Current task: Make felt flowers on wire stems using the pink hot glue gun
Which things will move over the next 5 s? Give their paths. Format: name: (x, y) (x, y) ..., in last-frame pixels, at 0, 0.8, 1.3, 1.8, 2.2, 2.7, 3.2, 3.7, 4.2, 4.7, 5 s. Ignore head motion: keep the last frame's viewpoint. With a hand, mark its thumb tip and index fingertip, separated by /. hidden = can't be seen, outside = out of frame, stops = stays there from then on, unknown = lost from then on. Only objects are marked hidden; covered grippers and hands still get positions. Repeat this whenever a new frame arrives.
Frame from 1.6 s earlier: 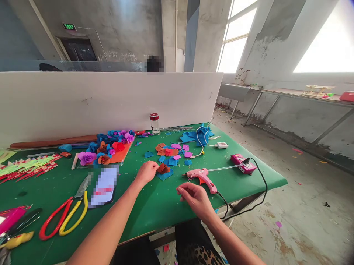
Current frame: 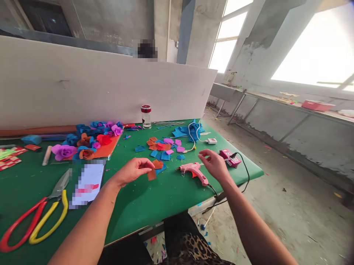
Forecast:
pink hot glue gun: (195, 172) (198, 172) (182, 181) (175, 185) (173, 187) (173, 187) (172, 187) (171, 187) (171, 187) (173, 185) (174, 184)
orange-brown felt petal: (152, 174) (155, 189) (156, 190) stops
left hand: (154, 170)/(155, 170) (155, 185)/(154, 186) (152, 187)/(153, 189) stops
right hand: (199, 156)/(198, 155) (203, 170)/(197, 175) (185, 188)/(180, 180) (180, 194)/(175, 187) (179, 194)/(171, 186) (178, 193)/(171, 186) (177, 194)/(168, 186) (177, 194)/(169, 189) (178, 193)/(167, 187) (179, 191)/(171, 187) (180, 190)/(173, 187)

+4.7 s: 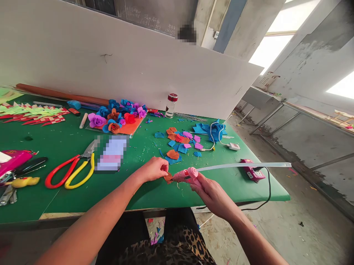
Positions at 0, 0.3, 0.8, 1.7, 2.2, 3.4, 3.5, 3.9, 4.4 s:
pink hot glue gun: (188, 176) (189, 175) (195, 174) (210, 162) (209, 165) stops
orange-brown felt petal: (168, 178) (169, 178) (169, 179) (169, 171) (161, 153) (172, 137) stops
left hand: (165, 174)/(166, 175) (165, 174)/(166, 175) (165, 174)/(166, 175) (170, 167)/(166, 168) (160, 147)/(159, 150) (168, 146)/(165, 150) stops
right hand: (194, 184)/(186, 177) (195, 183)/(187, 178) (200, 180)/(192, 179) (211, 165)/(212, 171) (166, 151)/(163, 150) (173, 136)/(171, 138) stops

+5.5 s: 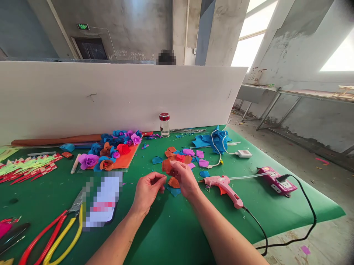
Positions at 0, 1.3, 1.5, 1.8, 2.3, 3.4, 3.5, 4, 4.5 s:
orange-brown felt petal: (167, 166) (163, 165) (169, 161) (161, 164) (158, 168) stops
thin wire stem: (147, 182) (145, 181) (148, 179) (162, 180) (161, 184) stops
left hand: (168, 177)/(167, 180) (167, 175)/(166, 176) (162, 172)/(163, 173) (158, 171)/(158, 170) (157, 172)/(158, 172) (154, 169)/(157, 167) (156, 170)/(158, 167) (155, 170)/(158, 168) (157, 172)/(158, 172)
right hand: (171, 163)/(169, 169) (162, 170)/(164, 174) (166, 168)/(167, 170) (161, 171)/(161, 175) (159, 174)/(159, 178) stops

